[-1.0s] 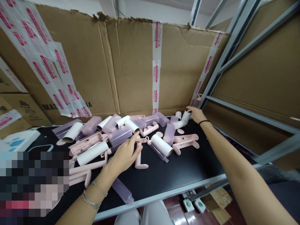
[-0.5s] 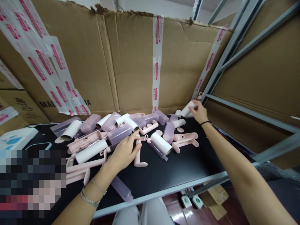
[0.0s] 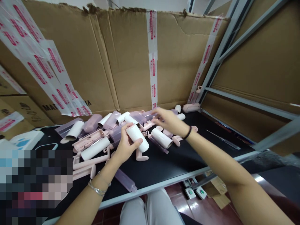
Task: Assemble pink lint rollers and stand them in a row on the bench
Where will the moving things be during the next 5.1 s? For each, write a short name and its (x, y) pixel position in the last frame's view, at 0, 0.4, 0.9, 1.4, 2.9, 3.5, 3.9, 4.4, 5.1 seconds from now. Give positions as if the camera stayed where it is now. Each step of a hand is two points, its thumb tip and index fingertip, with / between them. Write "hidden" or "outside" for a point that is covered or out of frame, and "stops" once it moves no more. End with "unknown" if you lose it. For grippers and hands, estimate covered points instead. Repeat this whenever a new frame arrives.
white lint roll: (138, 137) (131, 133) (126, 131) (128, 135) (122, 129) (131, 134) (130, 134) (119, 131) (115, 130)
round pink end cap: (180, 124) (180, 123) (154, 126) (136, 138) hidden hidden hidden hidden hidden
pink roller frame: (139, 152) (139, 152) (139, 152) (139, 152) (141, 123) (139, 130) (139, 129) (127, 127) (123, 126)
left hand: (141, 139)/(132, 124) (134, 132)/(124, 122) (125, 126)/(120, 126) (129, 129)/(126, 131) (127, 127)/(126, 124) (135, 133)/(132, 127) (133, 132)/(132, 127) (122, 125)/(124, 128) (116, 122)/(122, 127)
right hand: (153, 122)/(152, 118) (179, 125)/(180, 124) (158, 124)/(154, 121) (138, 142)/(133, 126) (143, 133)/(144, 125) (139, 129)/(135, 132) (139, 130)/(135, 132) (125, 129)/(126, 130) (120, 130)/(124, 132)

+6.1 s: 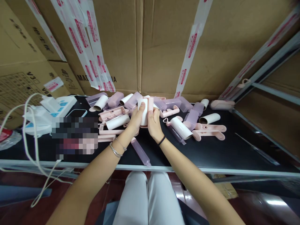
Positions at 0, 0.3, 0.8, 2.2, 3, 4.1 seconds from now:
white lint roll: (143, 111) (144, 111) (144, 113) (137, 110) (147, 118) (151, 126)
pink roller frame: (150, 109) (151, 109) (151, 111) (143, 108) (155, 118) (159, 125)
purple handle with heart loop: (141, 152) (141, 152) (141, 152) (149, 147) (175, 113) (178, 118)
left hand: (143, 103)/(148, 105) (145, 104)/(149, 108) (146, 104)/(149, 109) (137, 101)/(140, 103) (154, 109)/(151, 109) (157, 114)/(159, 119)
right hand: (151, 110)/(149, 111) (151, 110)/(149, 113) (150, 110)/(150, 115) (142, 151)/(152, 150) (173, 107)/(177, 110) (175, 119)/(181, 118)

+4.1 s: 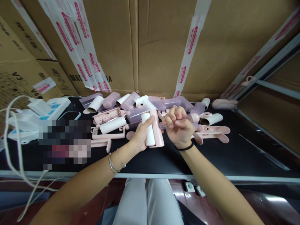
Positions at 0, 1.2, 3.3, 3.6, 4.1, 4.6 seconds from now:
white lint roll: (148, 129) (163, 107) (234, 108) (235, 111) stops
pink roller frame: (157, 128) (171, 109) (236, 104) (236, 107) stops
purple handle with heart loop: (177, 122) (190, 115) (259, 97) (252, 96) stops
translucent purple roller cover: (137, 115) (142, 112) (234, 110) (235, 113) stops
left hand: (155, 116)/(157, 122) (143, 119)/(140, 109) (156, 114)/(155, 114) (158, 116)/(157, 115) (158, 122)/(159, 119) (145, 116)/(146, 113)
right hand: (174, 123)/(180, 121) (182, 105)/(179, 109) (241, 100)/(243, 98) (249, 105)/(251, 102) (194, 105)/(194, 112) (171, 125)/(176, 119)

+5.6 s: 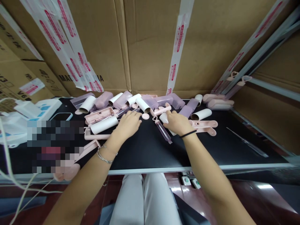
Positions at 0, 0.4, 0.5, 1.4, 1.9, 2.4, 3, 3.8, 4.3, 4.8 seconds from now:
white lint roll: (143, 105) (140, 102) (140, 103) (147, 110) (142, 110) (142, 110) (140, 110) (142, 108) (140, 110) (134, 101)
round pink end cap: (146, 116) (143, 118) (142, 118) (136, 114) (128, 112) (128, 113) (126, 112) (130, 108) (125, 111) hidden
white lint roll: (169, 124) (173, 126) stops
left hand: (140, 120)/(141, 115) (145, 125)/(145, 123) (144, 126)/(145, 123) (142, 114)/(141, 112) (123, 101)/(137, 106) (118, 101)/(136, 102) (126, 101)/(133, 102) (129, 106)/(135, 101) (122, 105)/(134, 102) (131, 102)/(127, 101)
right hand: (164, 122)/(167, 114) (141, 108)/(144, 103) (140, 109)/(144, 102) (147, 115)/(151, 109) (149, 108)/(148, 105) (149, 108)/(146, 106) (148, 108)/(145, 104) (153, 99)/(151, 105) (149, 104)/(147, 107) (159, 102)/(157, 101)

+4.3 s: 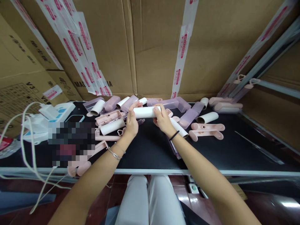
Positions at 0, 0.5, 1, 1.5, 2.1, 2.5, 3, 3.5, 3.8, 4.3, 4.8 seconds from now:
white lint roll: (146, 112) (141, 104) (142, 105) (150, 110) (152, 114) (160, 121) (153, 123) (151, 122) (152, 121) (150, 118) (137, 111)
round pink end cap: hidden (158, 119) (158, 116) (168, 101) (161, 107) (163, 107) (154, 114) (151, 115) (152, 115) (151, 110) (132, 104)
translucent purple roller cover: (188, 117) (188, 117) (188, 117) (188, 117) (188, 117) (188, 117) (188, 117) (188, 121) (185, 113) (180, 110) (180, 115)
left hand: (130, 108)/(140, 105) (138, 105)/(134, 104) (140, 106)/(138, 105) (150, 113)/(146, 109) (153, 117)/(148, 110) (163, 134)/(159, 111) (158, 131)/(157, 110) (156, 122)/(153, 113) (158, 126)/(154, 115) (157, 123)/(151, 114) (142, 108)/(139, 107)
right hand: (154, 107)/(152, 110) (164, 105)/(163, 104) (157, 118)/(156, 118) (167, 104)/(163, 103) (161, 118)/(154, 100) (164, 105)/(158, 102) (159, 105)/(153, 103) (185, 113)/(193, 112) (180, 113)/(188, 110) (173, 106)/(175, 106) (163, 124)/(159, 124)

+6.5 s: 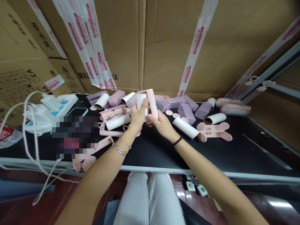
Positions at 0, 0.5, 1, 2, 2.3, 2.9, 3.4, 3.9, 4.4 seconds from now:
white lint roll: (142, 104) (142, 105) (142, 105) (139, 109) (142, 110) (144, 111) (145, 113) (156, 111) (163, 105)
pink roller frame: (152, 104) (151, 105) (151, 106) (149, 107) (153, 109) (156, 110) (157, 112) (167, 108) (174, 106)
purple handle with heart loop: hidden hidden hidden (174, 136) (176, 104) (174, 109) (173, 112) (184, 104) (187, 108)
left hand: (147, 98)/(147, 104) (147, 97)/(146, 105) (146, 97)/(146, 102) (146, 100)/(146, 103) (151, 103)/(148, 104) (155, 106)/(150, 106) (156, 109)/(150, 105) (153, 106)/(152, 101) (146, 122)/(144, 114)
right hand: (148, 115)/(149, 115) (147, 116)/(147, 117) (145, 117)/(146, 119) (166, 126)/(168, 126) (181, 96)/(180, 99) (178, 97)/(181, 106) (177, 102)/(181, 111) (178, 98)/(176, 105) (186, 97)/(180, 107)

